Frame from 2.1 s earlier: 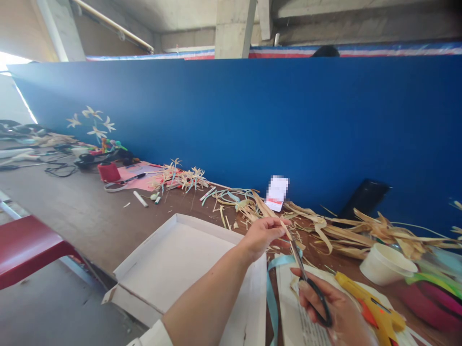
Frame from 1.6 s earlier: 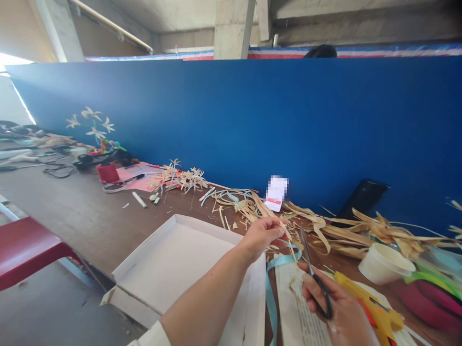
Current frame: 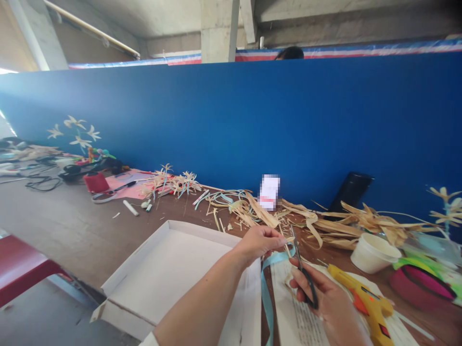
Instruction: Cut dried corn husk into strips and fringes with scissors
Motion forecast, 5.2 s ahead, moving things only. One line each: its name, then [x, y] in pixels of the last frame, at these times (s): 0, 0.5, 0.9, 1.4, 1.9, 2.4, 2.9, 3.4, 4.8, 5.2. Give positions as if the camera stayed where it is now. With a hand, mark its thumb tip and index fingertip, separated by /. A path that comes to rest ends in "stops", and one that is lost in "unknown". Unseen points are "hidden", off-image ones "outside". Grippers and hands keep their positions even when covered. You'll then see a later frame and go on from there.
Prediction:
black-handled scissors: [302, 269] [300, 269] [298, 272] [297, 272] [297, 273] [298, 274] [297, 273] [297, 274] [306, 267] [342, 280]
thin dried corn husk strip: [286, 245] [284, 245] [284, 239] [281, 235] [280, 235] [281, 236] [281, 237] [280, 236] [283, 245] [287, 251]
left hand: [289, 240]/[283, 242] [286, 238]/[283, 237] [287, 236]/[280, 236] [283, 234]/[279, 224] [282, 234]/[279, 225] [281, 234]/[280, 225] [284, 233]/[277, 227] [283, 231]/[275, 229] [285, 236]/[277, 236] [282, 237]/[278, 238]
right hand: [294, 269]/[290, 261] [293, 269]/[289, 261] [293, 270]/[285, 264] [293, 271]/[285, 265] [294, 271]/[285, 266] [293, 272]/[285, 267] [292, 271]/[284, 267] [291, 272]/[283, 268] [294, 266]/[299, 257] [322, 277]/[336, 285]

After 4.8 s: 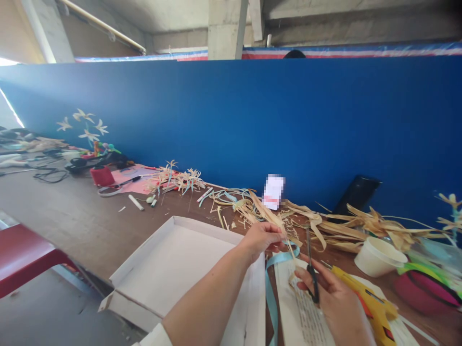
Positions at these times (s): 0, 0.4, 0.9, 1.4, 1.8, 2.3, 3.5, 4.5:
black-handled scissors: [311, 268] [349, 282] [305, 277] [288, 262] [270, 234] [255, 229] hidden [251, 230]
thin dried corn husk strip: [289, 245] [292, 251] [297, 256] [285, 237] [288, 242] [287, 233] [288, 229] [288, 229]
left hand: [291, 236]/[283, 236] [287, 237]/[283, 238] [303, 257]/[295, 256] [291, 250]/[292, 251] [264, 224]/[267, 227] [249, 219]/[252, 220] [290, 235]/[284, 238] [289, 239]/[283, 241]
right hand: [300, 266]/[304, 257] [328, 278]/[341, 287] [301, 279]/[312, 289] [291, 266]/[293, 257] [299, 237]/[298, 241] [292, 243]/[293, 249] [293, 239]/[289, 232] [293, 241]/[291, 234]

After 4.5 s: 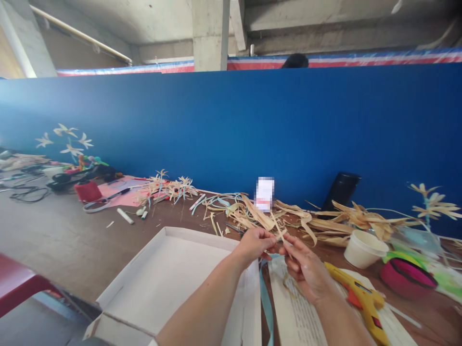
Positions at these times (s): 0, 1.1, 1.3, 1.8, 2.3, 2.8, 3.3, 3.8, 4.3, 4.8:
thin dried corn husk strip: [279, 230] [278, 231] [277, 235] [277, 238] [280, 230] [279, 233] [281, 231] [277, 233] [274, 239] [286, 224]
right hand: [284, 241]/[282, 235] [284, 242]/[281, 233] [283, 244]/[279, 234] [281, 245]/[278, 237] [286, 243]/[283, 235] [282, 242]/[280, 239] [286, 243]/[286, 239] [283, 244]/[280, 238] [280, 245]/[274, 238] [295, 241]/[292, 232]

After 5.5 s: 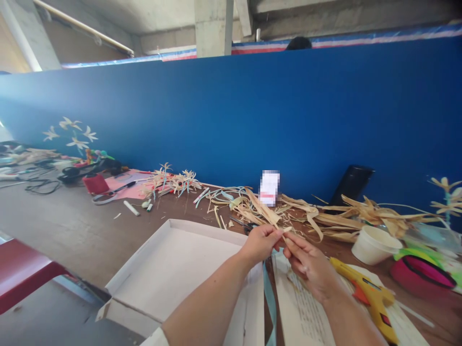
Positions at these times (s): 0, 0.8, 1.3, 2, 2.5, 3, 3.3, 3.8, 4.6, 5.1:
left hand: [284, 229]/[279, 242] [281, 228]/[280, 241] [281, 230]/[275, 240] [280, 229]/[283, 238] [278, 232]/[278, 241] [272, 227]/[274, 235] [277, 230]/[279, 238] [282, 232]/[282, 241] [280, 235]/[277, 242] [283, 230]/[282, 241]

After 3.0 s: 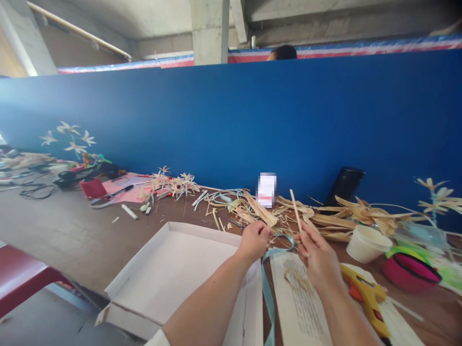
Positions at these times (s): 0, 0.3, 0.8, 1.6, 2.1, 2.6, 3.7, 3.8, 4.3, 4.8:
black-handled scissors: [247, 230] [247, 230] [247, 230] [247, 230] [247, 230] [247, 230] hidden hidden hidden [252, 216]
thin dried corn husk strip: [276, 230] [277, 230] [282, 225] [280, 232] [281, 231] [297, 217] [298, 219] [295, 218] hidden hidden
left hand: [270, 228]/[272, 236] [275, 231]/[277, 239] [280, 233]/[280, 241] [277, 235]/[275, 243] [281, 231]/[280, 242] [276, 232]/[276, 240] [247, 216]/[252, 219] [245, 216]/[250, 218] stops

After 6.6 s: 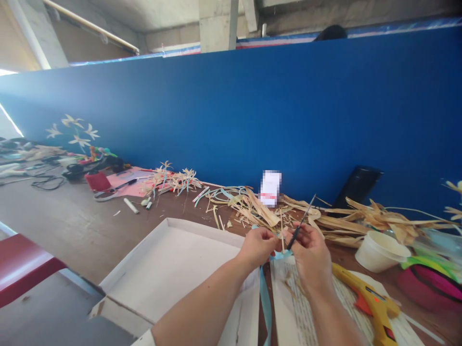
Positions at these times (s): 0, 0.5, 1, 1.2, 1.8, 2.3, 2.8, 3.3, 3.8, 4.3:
black-handled scissors: [297, 230] [296, 232] [301, 232] [299, 231] [296, 231] [274, 238] stops
thin dried corn husk strip: [282, 235] [282, 235] [282, 236] [281, 236] [280, 235] [262, 230] [260, 228] [261, 226] stops
left hand: [280, 240]/[279, 245] [281, 233]/[281, 231] [281, 237]/[280, 232] [279, 235]/[278, 231] [278, 230]/[275, 233] [263, 217]/[262, 221] [261, 216]/[261, 220] [261, 214]/[259, 217] [264, 216]/[259, 217] [267, 217]/[262, 213]
right hand: [284, 231]/[295, 222] [284, 235]/[289, 225] [285, 235]/[291, 225] [285, 235]/[291, 225] [282, 236]/[288, 225] [268, 237]/[266, 231] stops

